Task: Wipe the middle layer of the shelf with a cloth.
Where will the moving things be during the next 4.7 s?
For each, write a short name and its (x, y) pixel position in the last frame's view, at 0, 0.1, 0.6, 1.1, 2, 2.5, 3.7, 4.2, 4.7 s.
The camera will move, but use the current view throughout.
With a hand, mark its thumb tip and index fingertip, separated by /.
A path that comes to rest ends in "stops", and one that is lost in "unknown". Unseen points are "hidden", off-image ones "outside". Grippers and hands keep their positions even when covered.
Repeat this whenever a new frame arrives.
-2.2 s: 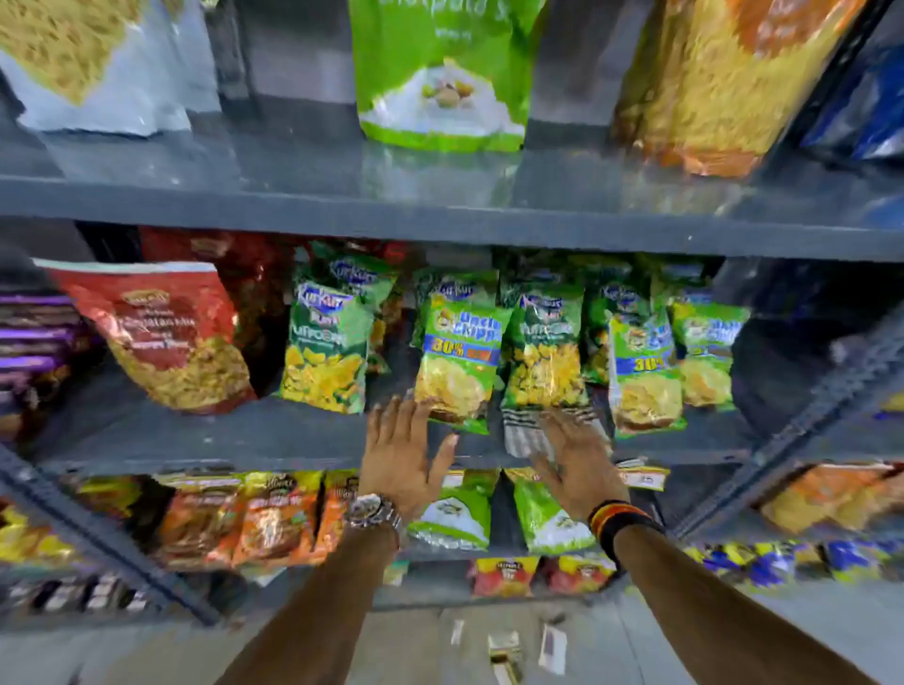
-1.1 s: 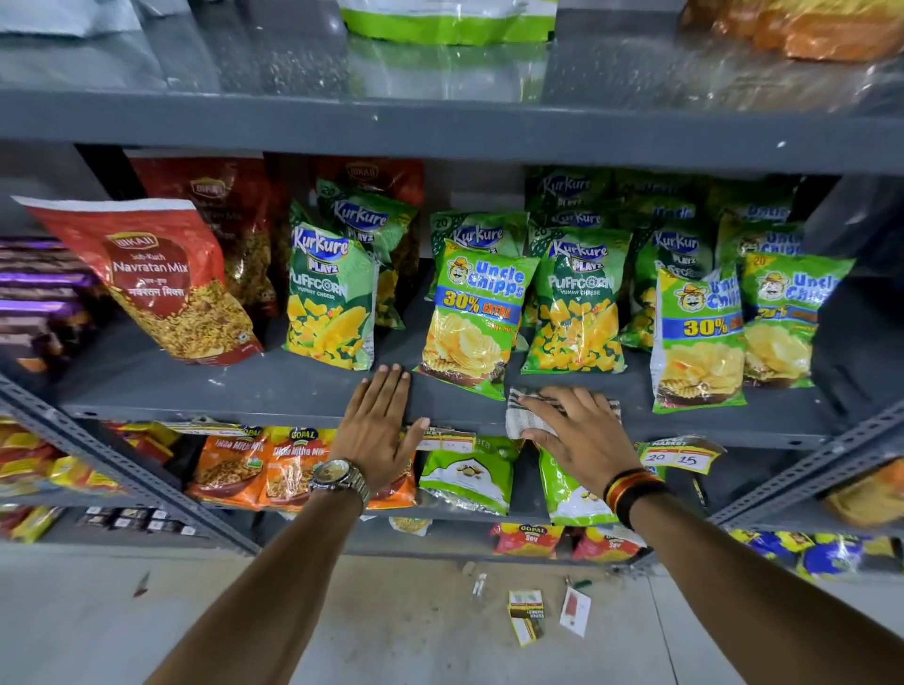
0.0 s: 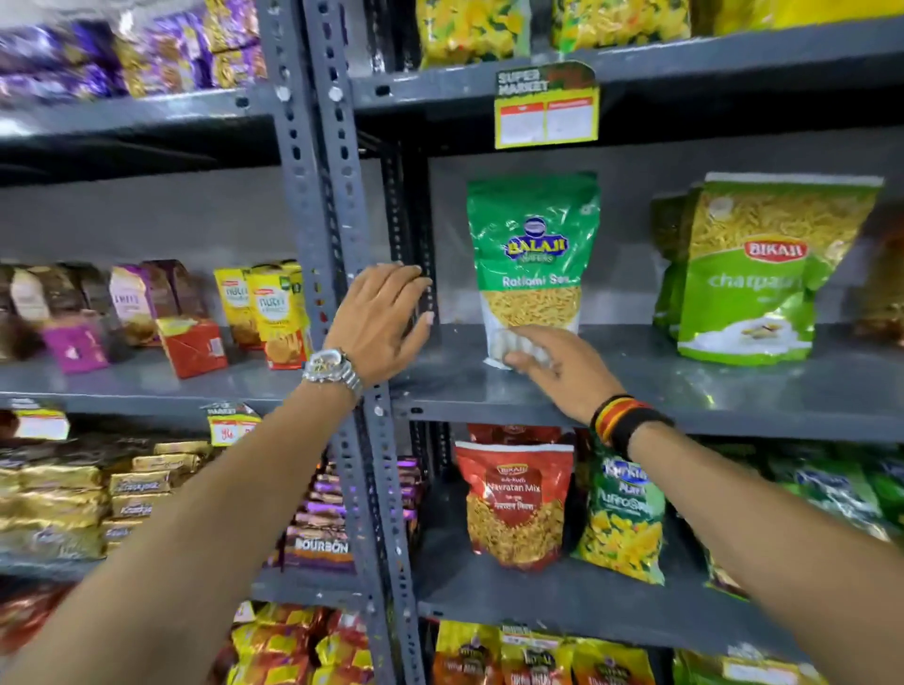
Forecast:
white and grey striped cloth: (520, 347) (483, 347) (415, 328) (419, 319) (445, 373) (404, 374) (411, 351) (487, 352) (487, 375)
left hand: (426, 312)/(420, 283) (419, 292)/(414, 260) (402, 240)/(407, 210) (403, 246)/(406, 220) (403, 245)/(395, 230) (405, 249)/(395, 231) (383, 245)/(362, 185) (391, 247)/(367, 186) (405, 270)/(382, 216)
right hand: (510, 354)/(512, 332) (476, 354)/(477, 335) (406, 333)/(416, 331) (414, 320)/(427, 320) (444, 380)/(432, 370) (399, 381)/(390, 367) (410, 360)/(403, 354) (479, 362)/(462, 347) (490, 379)/(470, 367)

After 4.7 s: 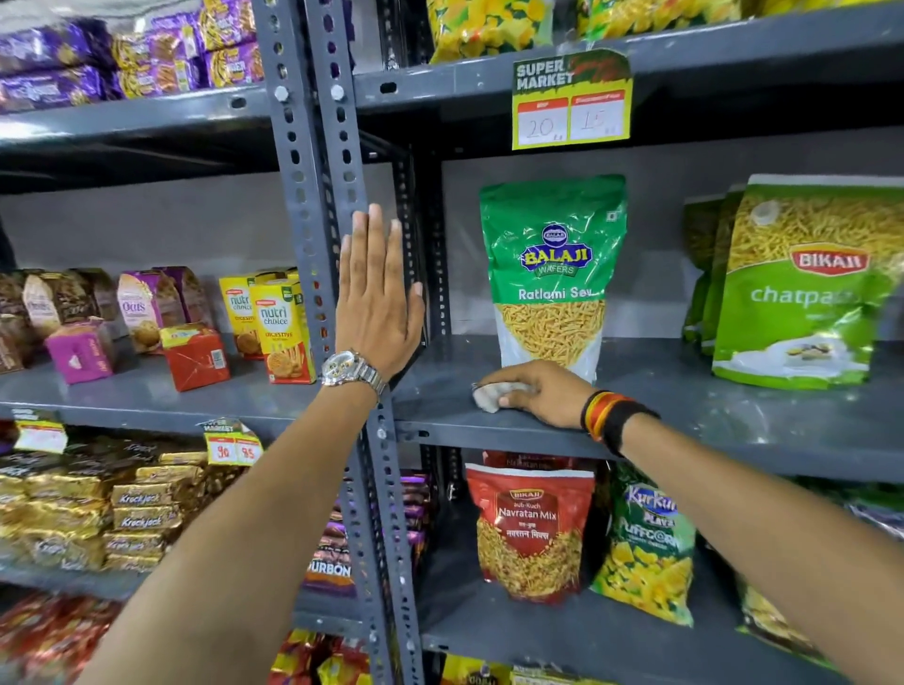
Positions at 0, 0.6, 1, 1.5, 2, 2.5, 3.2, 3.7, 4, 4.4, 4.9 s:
white and grey striped cloth: (499, 395) (576, 422) (600, 381) (612, 392) (632, 400) (627, 389) (715, 424) (669, 343) (641, 328) (613, 339) (631, 373)
left hand: (410, 281)/(385, 222) (457, 359)/(451, 305) (515, 414)/(498, 394) (513, 417)/(497, 403) (516, 415)/(500, 400) (514, 415)/(497, 403) (538, 421)/(504, 396) (601, 451)/(569, 400) (593, 448)/(570, 404) (591, 449)/(567, 404) (598, 448)/(573, 403)
right hand: (502, 400)/(481, 386) (572, 429)/(552, 411) (595, 387)/(578, 368) (612, 400)/(595, 385) (632, 410)/(613, 395) (627, 396)/(611, 384) (708, 434)/(681, 413) (669, 351)/(651, 337) (637, 332)/(629, 327) (613, 343)/(604, 339) (635, 380)/(618, 368)

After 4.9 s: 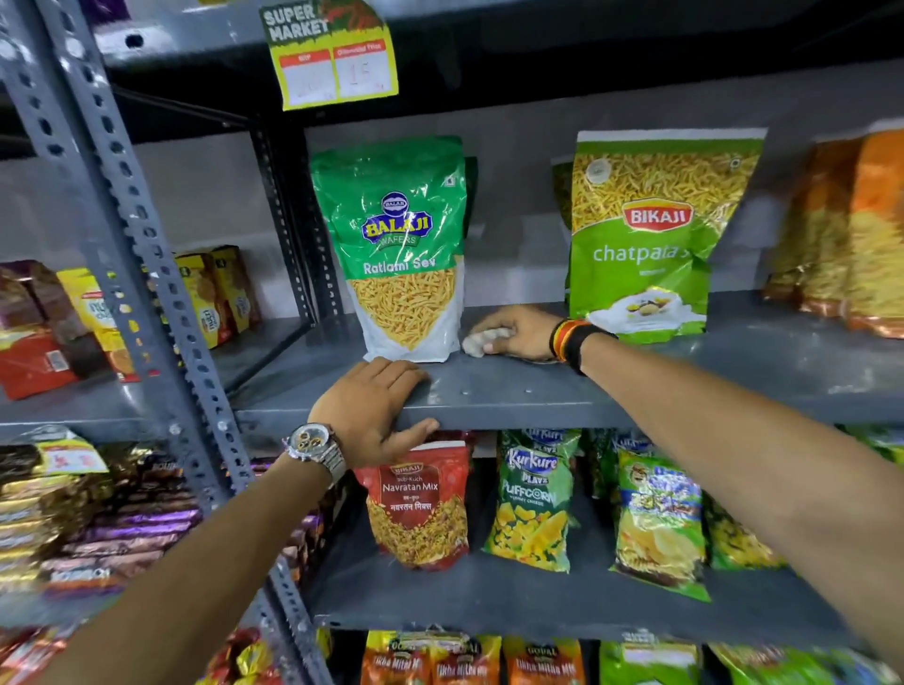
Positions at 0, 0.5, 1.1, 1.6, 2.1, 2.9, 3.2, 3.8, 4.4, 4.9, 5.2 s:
white and grey striped cloth: (486, 342) (537, 323) (473, 326) (511, 372) (554, 381) (614, 316) (583, 346) (673, 331) (654, 377) (573, 322) (563, 341)
left hand: (434, 420)/(422, 377) (436, 417)/(422, 379) (435, 420)/(423, 377) (436, 419)/(422, 379) (435, 420)/(422, 381) (548, 423)/(534, 372) stops
right hand: (487, 348)/(476, 337) (538, 331)/(521, 317) (474, 328)/(468, 329) (510, 380)/(492, 366) (542, 390)/(524, 373) (608, 325)/(592, 306) (589, 353)/(568, 339) (669, 344)/(647, 321) (649, 389)/(625, 374) (572, 330)/(560, 314) (564, 346)/(552, 338)

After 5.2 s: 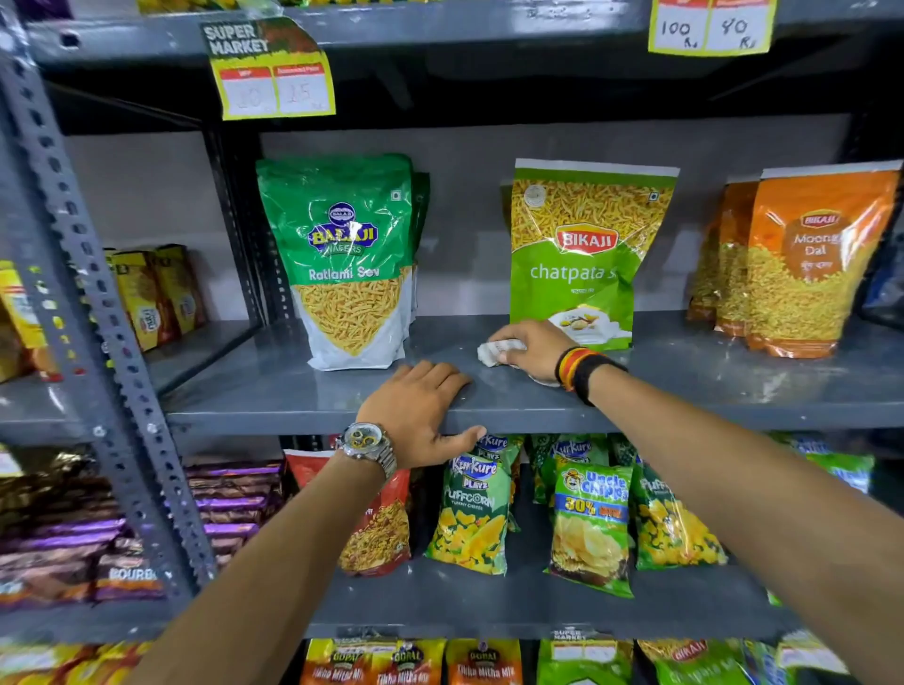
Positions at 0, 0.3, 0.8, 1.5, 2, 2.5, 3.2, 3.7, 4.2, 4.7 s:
white and grey striped cloth: (501, 352) (570, 403) (680, 326) (655, 369) (676, 364) (738, 378) (675, 329) (771, 390) (777, 341) (659, 293)
left hand: (480, 429)/(466, 380) (480, 428)/(463, 383) (528, 420)/(502, 380) (613, 419)/(581, 383) (613, 420)/(578, 385) (613, 418)/(578, 385) (631, 417)/(601, 380) (633, 418)/(603, 381) (659, 408)/(621, 374) (657, 415)/(637, 377)
right hand: (502, 356)/(492, 349) (560, 405)/(539, 388) (675, 330)/(656, 312) (658, 373)/(633, 360) (680, 370)/(658, 358) (739, 386)/(715, 370) (677, 336)/(661, 325) (761, 396)/(722, 379) (774, 348)/(745, 331) (658, 293)/(655, 286)

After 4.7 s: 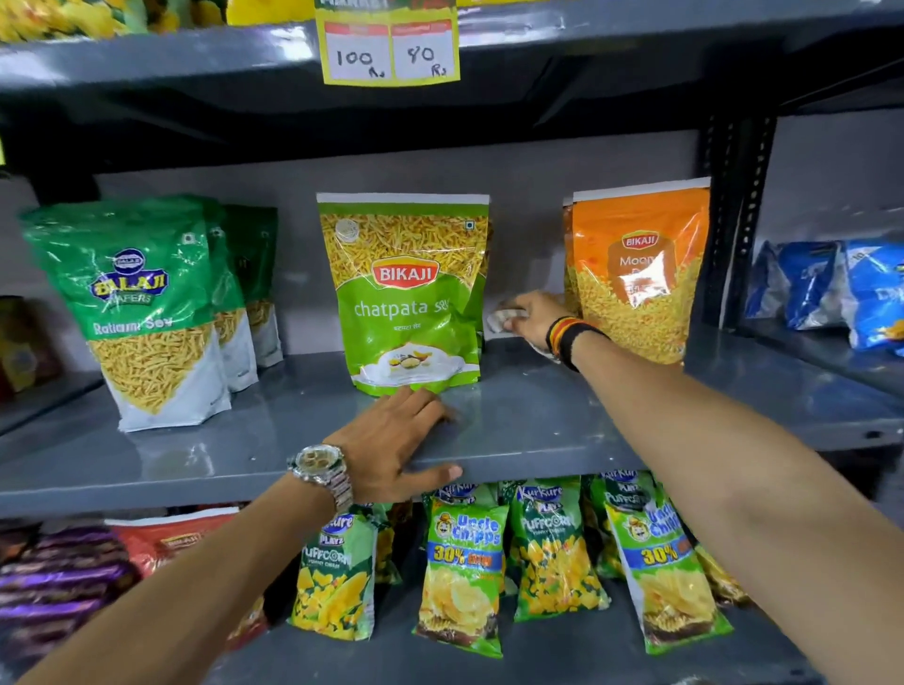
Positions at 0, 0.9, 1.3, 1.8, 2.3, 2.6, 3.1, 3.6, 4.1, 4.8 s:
white and grey striped cloth: (510, 321) (507, 366) (580, 418) (480, 385) (473, 386) (508, 442) (590, 353) (621, 411) (653, 403) (712, 381)
left hand: (458, 466)/(453, 421) (458, 468)/(451, 421) (455, 469)/(442, 427) (415, 468)/(401, 426) (416, 470)/(402, 425) (415, 471)/(399, 427) (498, 462)/(472, 417) (543, 462)/(512, 416) (539, 462)/(508, 420) (645, 451)/(597, 409)
right hand: (506, 322)/(509, 313) (510, 375)/(498, 364) (566, 433)/(535, 416) (482, 388)/(465, 380) (476, 394)/(458, 382) (497, 447)/(476, 433) (585, 358)/(568, 341) (622, 412)/(594, 403) (658, 410)/(633, 398) (716, 383)/(690, 371)

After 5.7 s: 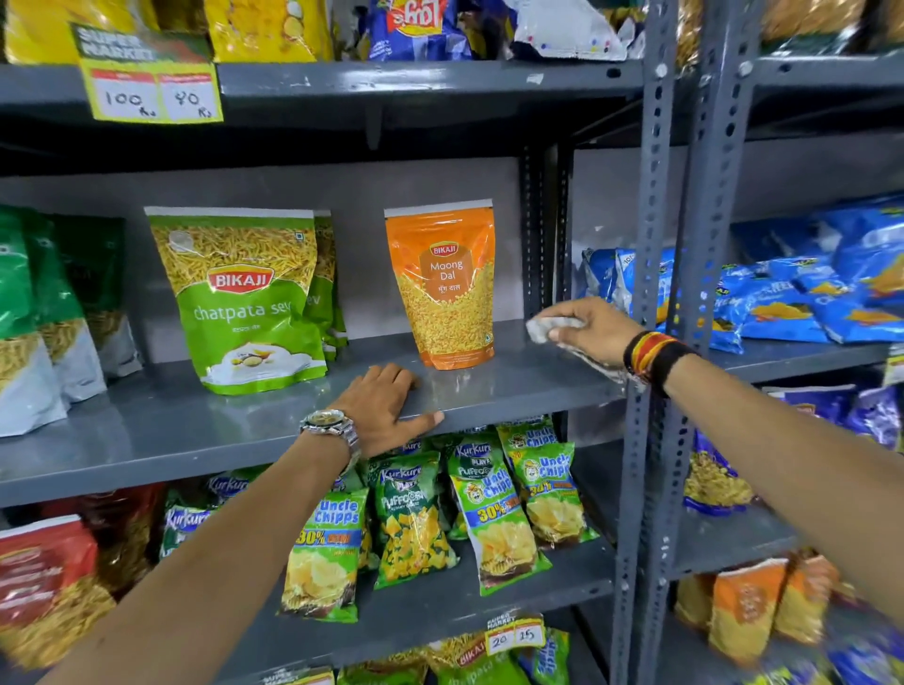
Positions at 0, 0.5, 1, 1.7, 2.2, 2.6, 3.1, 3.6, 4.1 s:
white and grey striped cloth: (557, 331) (543, 308) (536, 333) (560, 319) (532, 320) (496, 325) (508, 344) (514, 355) (512, 374)
left hand: (441, 416)/(409, 396) (437, 417)/(414, 393) (438, 419)/(419, 387) (438, 416)/(415, 392) (438, 417)/(418, 389) (438, 418)/(420, 388) (439, 418)/(418, 389) (438, 418)/(414, 393) (375, 421)/(358, 399)
right hand: (553, 335)/(536, 324) (547, 312)/(534, 306) (537, 337)/(533, 331) (555, 322)/(538, 311) (538, 317)/(544, 316) (502, 327)/(490, 334) (512, 350)/(503, 347) (511, 359)/(496, 351) (511, 378)/(493, 369)

